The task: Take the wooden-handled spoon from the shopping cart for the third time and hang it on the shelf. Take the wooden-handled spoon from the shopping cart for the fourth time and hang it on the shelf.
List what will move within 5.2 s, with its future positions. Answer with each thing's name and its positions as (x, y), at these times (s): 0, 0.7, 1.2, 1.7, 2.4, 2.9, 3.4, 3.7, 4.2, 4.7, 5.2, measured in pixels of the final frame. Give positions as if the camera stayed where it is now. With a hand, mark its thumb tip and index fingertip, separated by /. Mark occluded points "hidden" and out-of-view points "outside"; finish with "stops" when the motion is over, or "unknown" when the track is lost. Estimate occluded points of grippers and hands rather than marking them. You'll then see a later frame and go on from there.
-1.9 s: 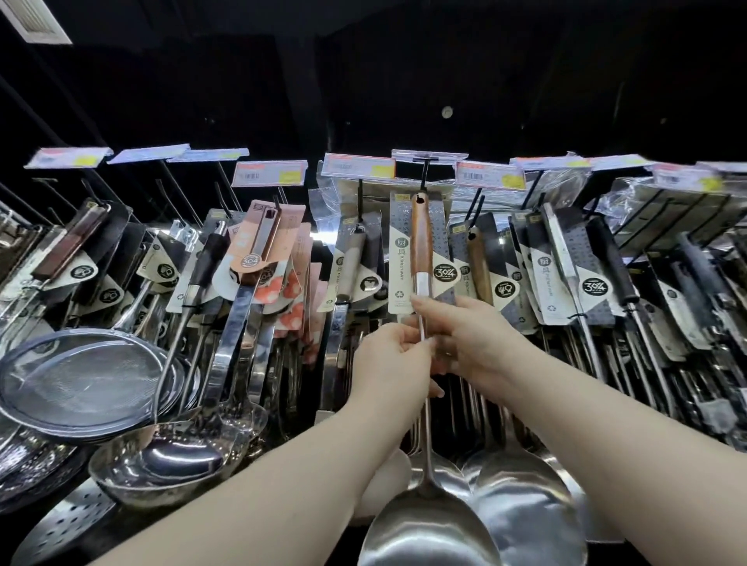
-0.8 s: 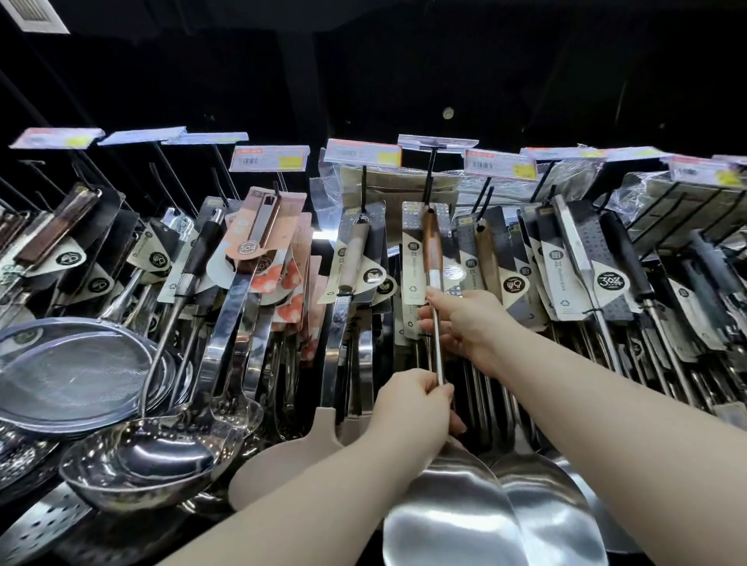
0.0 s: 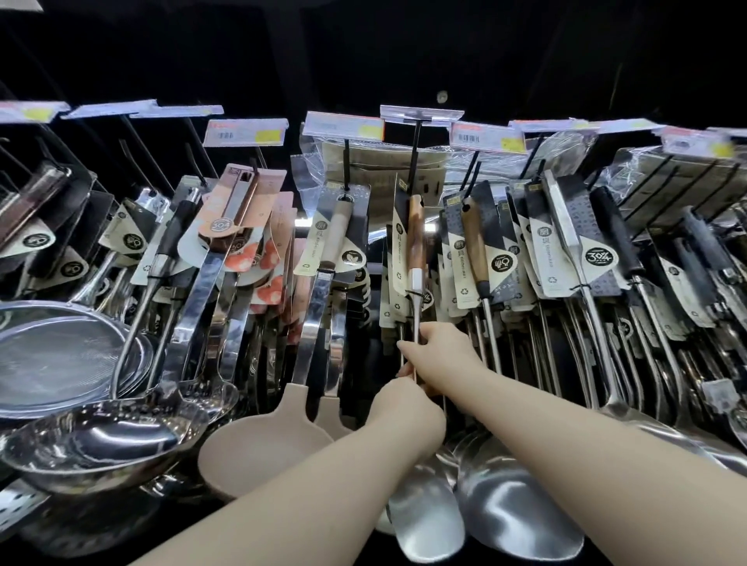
left hand: (425, 405)/(419, 390) (396, 384)/(392, 344) (380, 393)/(370, 356) outside/(488, 478) unknown
right hand: (402, 340)/(409, 354) (393, 371)/(396, 371) (401, 361)/(415, 361) (575, 503)/(562, 467) unknown

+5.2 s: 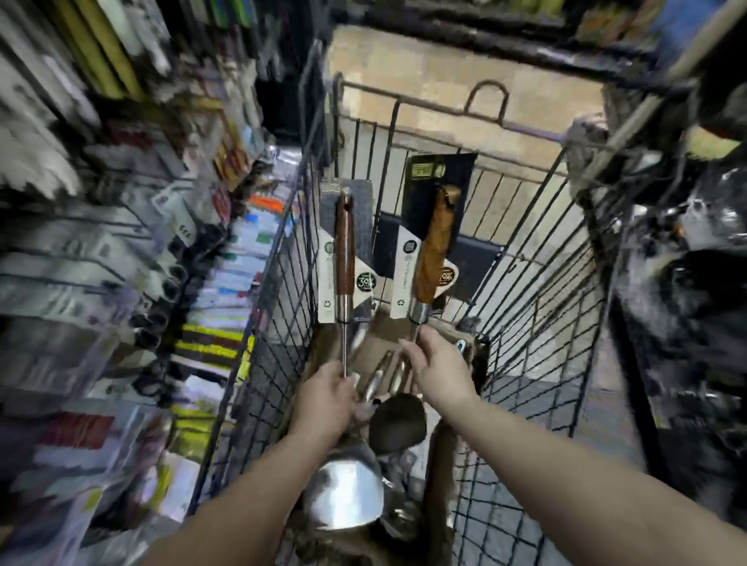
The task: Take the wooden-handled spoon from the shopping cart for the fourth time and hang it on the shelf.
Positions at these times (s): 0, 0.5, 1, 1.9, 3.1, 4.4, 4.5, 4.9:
wooden-handled steel spatula spoon: (414, 333) (438, 272) hidden hidden hidden hidden hidden hidden
wooden-handled steel spatula spoon: (344, 352) (288, 297) hidden hidden hidden hidden hidden hidden
left hand: (349, 380)/(353, 384) (302, 348)/(313, 340) unknown
right hand: (404, 338)/(406, 346) (410, 267)/(405, 280) unknown

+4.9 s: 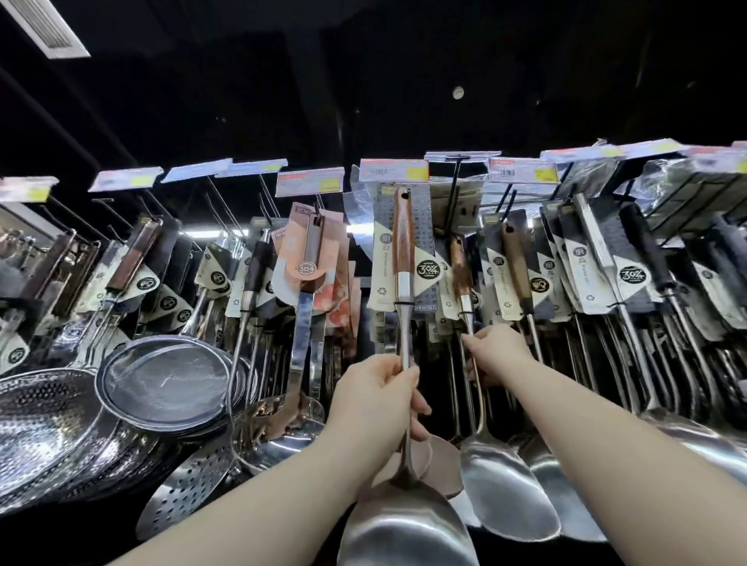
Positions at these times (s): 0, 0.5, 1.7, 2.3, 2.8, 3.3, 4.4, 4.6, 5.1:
wooden-handled steel spatula spoon: (406, 379) (467, 370) (477, 366) (479, 368) (474, 365) (492, 354) hidden hidden hidden
left hand: (411, 361)/(423, 388) (474, 358)/(493, 376) (476, 394)/(479, 365) (426, 375)/(430, 360) (423, 385)/(427, 373) (491, 389)/(457, 364) unknown
right hand: (461, 334)/(466, 358) (454, 308)/(465, 323) (459, 303)/(459, 314) (465, 361)/(471, 365) (455, 366)/(484, 376) (524, 362)/(522, 345) unknown

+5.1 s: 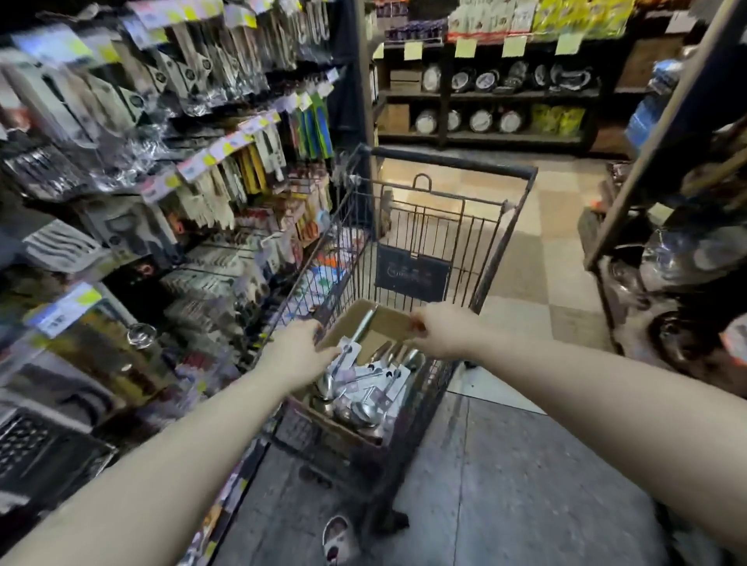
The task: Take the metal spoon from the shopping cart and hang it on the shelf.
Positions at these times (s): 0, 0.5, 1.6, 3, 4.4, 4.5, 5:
all-metal ladle with card label: (396, 383) (396, 383) (396, 378) (356, 265) hidden hidden hidden
all-metal ladle with card label: (345, 354) (345, 354) (345, 357) (315, 276) hidden hidden hidden
left hand: (340, 346)/(318, 335) (331, 347)/(326, 347) (363, 378)/(367, 362) (318, 276)/(313, 276) unknown
right hand: (406, 339)/(404, 332) (387, 359)/(388, 360) (383, 383)/(388, 390) (351, 273)/(357, 281) unknown

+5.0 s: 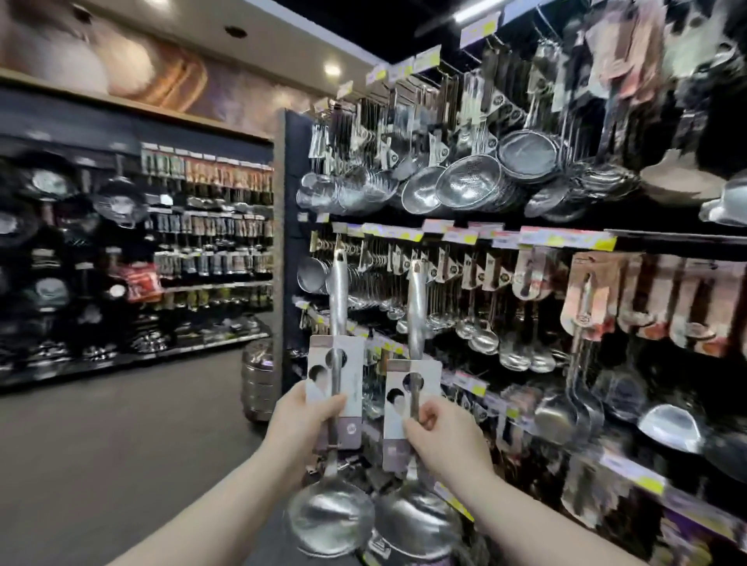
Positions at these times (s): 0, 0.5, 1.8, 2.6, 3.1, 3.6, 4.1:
all-metal ladle with card label: (413, 403) (359, 315) (298, 284) (323, 272) (321, 268) (325, 269) (334, 270)
all-metal ladle with card label: (335, 397) (310, 317) (275, 281) (308, 274) stops
left hand: (352, 400)/(337, 401) (316, 318)/(313, 316) (277, 282)/(276, 279) (308, 274)/(311, 273) stops
right hand: (411, 416)/(429, 431) (357, 323)/(364, 328) (297, 289)/(299, 291) (322, 273)/(321, 278) (322, 269)/(319, 271) (325, 269)/(323, 275) (334, 268)/(332, 274)

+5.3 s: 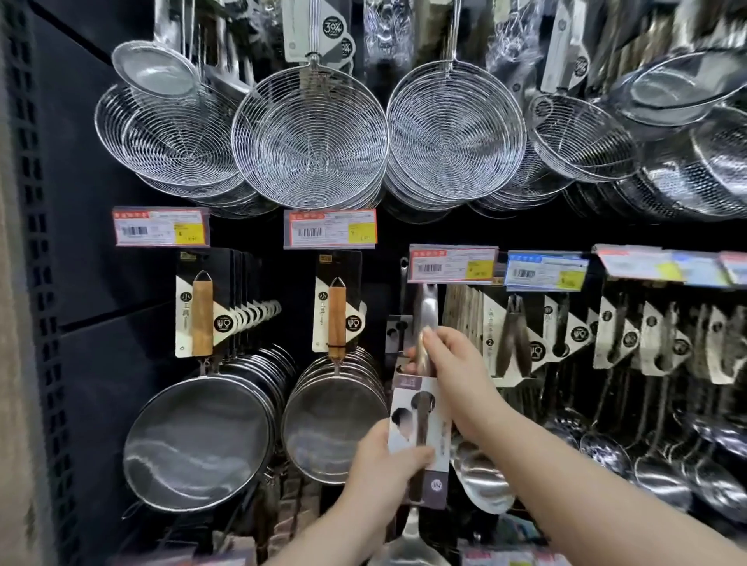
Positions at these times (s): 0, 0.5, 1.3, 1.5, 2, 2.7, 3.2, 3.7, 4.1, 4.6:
all-metal ladle with card label: (420, 438) (433, 427) (424, 381) (423, 373) (419, 380) (417, 371) (412, 355) (418, 372) (418, 372) hidden
left hand: (429, 454)/(424, 434) (441, 436)/(437, 422) (430, 401)/(406, 378) (420, 400)/(394, 370) (409, 387)/(398, 369) (425, 352)/(408, 328) (405, 356)/(391, 335) (399, 366)/(391, 358) (552, 536)/(523, 492) outside
right hand: (424, 328)/(410, 344) (437, 319)/(423, 333) (424, 315)/(419, 329) (423, 314)/(422, 328) (420, 308)/(414, 324) (423, 286)/(422, 292) (418, 287)/(416, 286) (420, 335)/(421, 319) (595, 516)/(595, 484) unknown

